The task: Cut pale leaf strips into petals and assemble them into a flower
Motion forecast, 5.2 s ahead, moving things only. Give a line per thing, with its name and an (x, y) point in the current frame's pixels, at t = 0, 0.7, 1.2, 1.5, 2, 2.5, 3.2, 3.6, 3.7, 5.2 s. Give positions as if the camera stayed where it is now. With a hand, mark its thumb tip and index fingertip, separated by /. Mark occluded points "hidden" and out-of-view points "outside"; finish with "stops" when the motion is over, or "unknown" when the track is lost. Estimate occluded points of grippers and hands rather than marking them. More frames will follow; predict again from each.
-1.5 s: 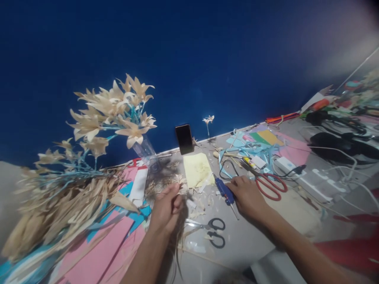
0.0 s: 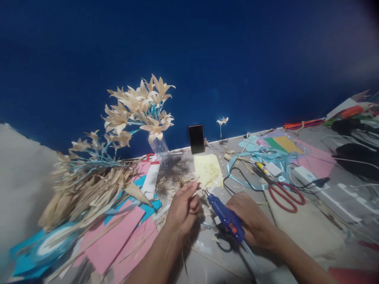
blue hot glue gun: (226, 217) (226, 215) (226, 214) (225, 213) (232, 197) (221, 204) stops
small pale leaf flower on a thin stem: (200, 185) (199, 186) (199, 186) (198, 186) (202, 187) (215, 203) (210, 202) (210, 203) (210, 203) (213, 200)
left hand: (200, 184)/(196, 186) (200, 183)/(196, 187) (200, 183)/(196, 186) (199, 183)/(196, 186) (203, 188)/(199, 192) (215, 204)/(211, 207) (208, 199)/(208, 206) (210, 200)/(210, 205) (210, 200)/(210, 205) (213, 200)/(212, 208)
right hand: (231, 220)/(225, 218) (231, 220)/(227, 219) (231, 219)/(226, 219) (230, 220)/(226, 218) (242, 201)/(232, 191) (221, 208)/(215, 208) (217, 205)/(219, 209) (218, 202)/(221, 205) (221, 201)/(221, 201) (230, 199)/(226, 198)

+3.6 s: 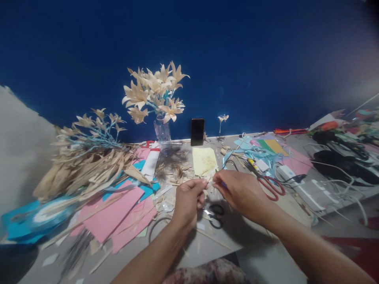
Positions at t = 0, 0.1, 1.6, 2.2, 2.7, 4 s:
right hand: (215, 183)/(218, 185) (218, 183)/(218, 182) (226, 180)/(223, 179) (219, 183)/(216, 177) (218, 182)/(218, 186) (220, 183)/(218, 188)

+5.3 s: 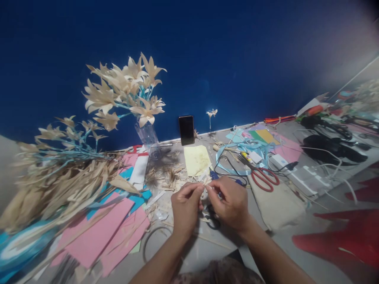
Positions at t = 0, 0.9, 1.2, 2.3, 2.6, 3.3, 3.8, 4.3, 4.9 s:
small pale leaf flower on a thin stem: (205, 185) (207, 185) (207, 185) (196, 180) (195, 180) (195, 181) (198, 184) stops
left hand: (204, 185)/(205, 188) (207, 188)/(207, 190) (207, 189)/(207, 191) (193, 181)/(193, 186) (194, 183)/(194, 187) (195, 184)/(196, 187) (196, 185)/(195, 188) stops
right hand: (211, 186)/(209, 190) (211, 187)/(212, 192) (211, 187)/(212, 191) (205, 178)/(204, 180) (202, 180)/(199, 180) (197, 185)/(201, 183) (197, 188)/(203, 184) (197, 187)/(201, 184) (200, 188)/(202, 186)

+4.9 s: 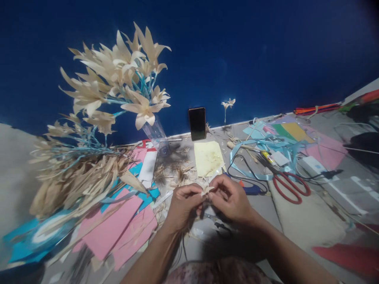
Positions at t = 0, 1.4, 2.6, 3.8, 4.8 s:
small pale leaf flower on a thin stem: (206, 190) (207, 192) (204, 187) (206, 194) (155, 197)
left hand: (208, 195)/(204, 197) (212, 198)/(207, 206) (204, 194)/(203, 201) (210, 194)/(205, 197) (158, 203)/(152, 215)
right hand: (211, 195)/(213, 192) (217, 191)/(210, 194) (213, 182)/(209, 184) (215, 170)/(218, 179) (185, 148)/(187, 143)

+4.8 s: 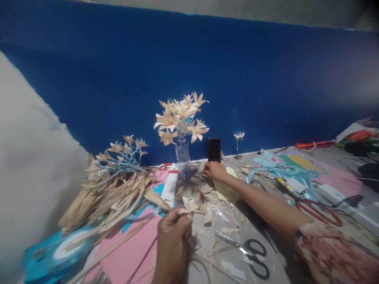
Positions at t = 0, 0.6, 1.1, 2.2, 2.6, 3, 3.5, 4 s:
blue hot glue gun: (250, 215) (250, 215) (250, 215) (250, 215) (250, 215) (250, 215) (254, 211) (266, 208)
small pale leaf flower on a thin stem: (189, 207) (181, 201) (233, 231) (235, 244) (237, 247) (234, 240) (217, 209) (217, 203)
left hand: (192, 213)/(185, 225) (188, 207)/(184, 214) (240, 242)/(235, 242) (240, 252)/(233, 251) (245, 257)/(238, 254) (239, 246)/(235, 248) (222, 215)/(221, 216) (221, 209)/(221, 208)
right hand: (204, 172)/(205, 168) (211, 171)/(210, 172) (257, 230)/(246, 236) (244, 249)/(251, 250) (247, 263)/(234, 228) (246, 252)/(235, 227) (268, 216)/(257, 206) (268, 219)/(261, 205)

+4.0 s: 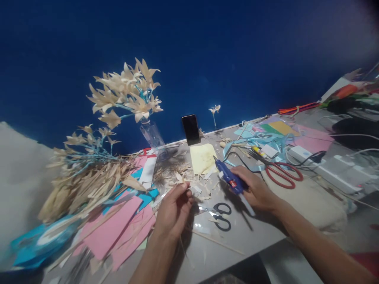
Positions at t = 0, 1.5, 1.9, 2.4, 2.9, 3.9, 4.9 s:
blue hot glue gun: (230, 177) (232, 205) (231, 205) (222, 177) (217, 179) stops
small pale leaf flower on a thin stem: (183, 181) (190, 185) (189, 185) (190, 186) (205, 193) (200, 197) (197, 201)
left hand: (187, 185)/(187, 184) (192, 185)/(190, 186) (189, 186)/(189, 186) (191, 186)/(191, 186) (206, 198)/(203, 201) (201, 201)/(202, 203) (196, 204)/(195, 208)
right hand: (232, 186)/(227, 176) (220, 216)/(233, 207) (221, 215)/(233, 207) (231, 179)/(228, 174) (211, 193)/(215, 197) (205, 192)/(206, 197) (202, 196)/(201, 197)

